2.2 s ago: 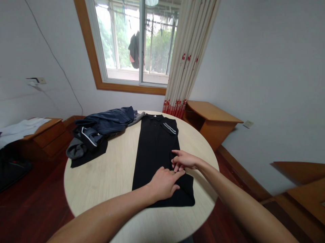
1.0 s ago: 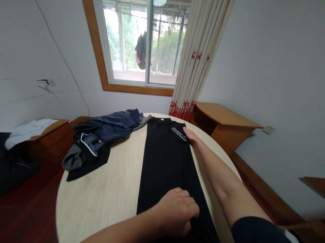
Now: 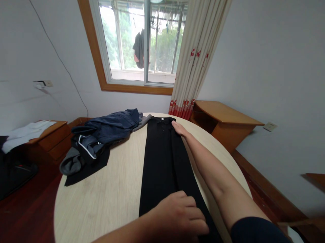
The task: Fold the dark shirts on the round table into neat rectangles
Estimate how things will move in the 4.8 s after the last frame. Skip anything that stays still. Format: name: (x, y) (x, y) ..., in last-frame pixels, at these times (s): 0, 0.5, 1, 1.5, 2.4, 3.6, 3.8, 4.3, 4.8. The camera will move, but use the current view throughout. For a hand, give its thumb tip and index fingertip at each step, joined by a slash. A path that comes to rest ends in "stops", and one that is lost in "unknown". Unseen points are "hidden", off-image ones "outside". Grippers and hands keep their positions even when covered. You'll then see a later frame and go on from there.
left hand: (198, 240)/(197, 231) outside/(189, 234) outside/(189, 234) outside/(188, 232) (191, 213)/(191, 202) (175, 189)/(179, 187) (175, 187)/(177, 190) (176, 218)/(178, 208) outside
right hand: (171, 123)/(170, 123) (167, 131)/(169, 127) (171, 133)/(169, 129) (169, 129)/(169, 124) (166, 160)/(166, 150) (178, 160)/(175, 150) (177, 160)/(175, 151) (171, 167)/(170, 154) (171, 167)/(170, 154)

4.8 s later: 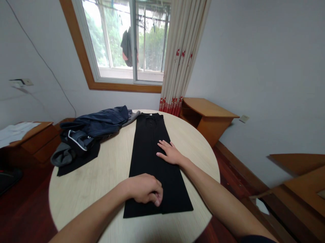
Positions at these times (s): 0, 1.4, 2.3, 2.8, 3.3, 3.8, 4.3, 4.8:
black polo shirt: (154, 153) (156, 164) (153, 151) (154, 153) (152, 163) stops
left hand: (159, 206)/(158, 209) (141, 168)/(141, 172) (136, 168)/(132, 160) (134, 181)/(133, 175) (135, 144)/(132, 146) (135, 138)/(133, 133) (135, 136)/(129, 135) (134, 140)/(133, 134)
right hand: (156, 154)/(156, 144) (175, 164)/(173, 165) (171, 154)/(174, 152) (177, 167)/(177, 164) (164, 143)/(166, 143) (160, 139)/(158, 135) stops

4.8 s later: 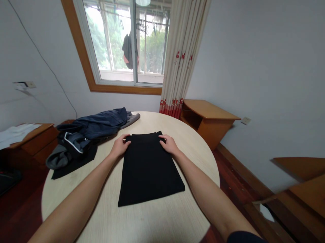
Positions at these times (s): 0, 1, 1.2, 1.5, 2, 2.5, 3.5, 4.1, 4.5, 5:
black polo shirt: (149, 167) (149, 165) (149, 164) (149, 165) (148, 157) (148, 157) (148, 148) (148, 146) stops
left hand: (132, 142)/(131, 136) (146, 150)/(145, 142) (139, 146)/(136, 138) (136, 148)/(134, 141) (141, 147)/(138, 140) (146, 155)/(147, 148) (132, 166)/(131, 145) (142, 157)/(141, 148) (126, 156)/(133, 149) (128, 153)/(133, 154)
right hand: (160, 141)/(157, 137) (147, 150)/(148, 140) (153, 144)/(156, 136) (157, 142)/(159, 136) (155, 143)/(159, 137) (150, 149)/(152, 141) (164, 145)/(164, 140) (152, 148)/(154, 140) unknown

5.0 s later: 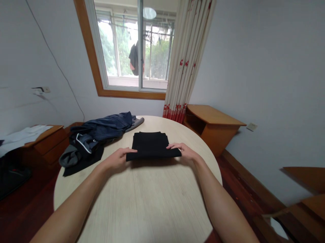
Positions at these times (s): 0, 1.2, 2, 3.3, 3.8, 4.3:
black polo shirt: (152, 147) (150, 148) (149, 154) (151, 150) stops
left hand: (133, 155)/(137, 156) (135, 150)/(131, 142) (141, 151)/(139, 147) (136, 162)/(137, 148) (134, 158)/(133, 151) (133, 156)/(131, 151)
right hand: (170, 153)/(168, 152) (167, 145)/(168, 140) (159, 149)/(156, 144) (165, 145)/(166, 142) (170, 155)/(170, 146) (172, 158)/(169, 145)

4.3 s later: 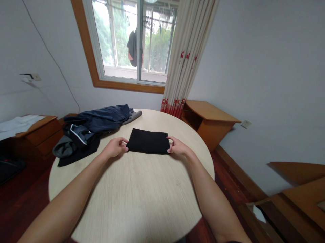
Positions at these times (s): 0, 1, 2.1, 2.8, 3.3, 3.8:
black polo shirt: (148, 141) (146, 151) (196, 140) (193, 135) stops
navy button-up shirt: (102, 119) (102, 119) (102, 119) (102, 119) (101, 120) (120, 132)
left hand: (130, 149)/(128, 144) (141, 149)/(136, 140) (131, 146)/(130, 142) (114, 133)/(111, 129) (109, 134)/(111, 132) (150, 158)/(157, 154)
right hand: (168, 151)/(166, 139) (154, 143)/(156, 137) (182, 139)/(188, 135) (176, 133)/(176, 132) (171, 137)/(170, 136) (157, 146)/(154, 133)

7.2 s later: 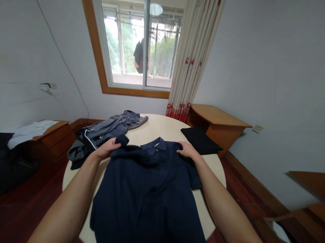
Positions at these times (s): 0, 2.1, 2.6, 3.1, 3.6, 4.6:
navy button-up shirt: (149, 189) (154, 171) (155, 174) (155, 188) (155, 169) (155, 166)
right hand: (177, 152)/(176, 143) (195, 130)/(197, 129) (167, 152)/(167, 143) (159, 147)/(161, 141) (160, 134)/(164, 130) (176, 147)/(174, 144)

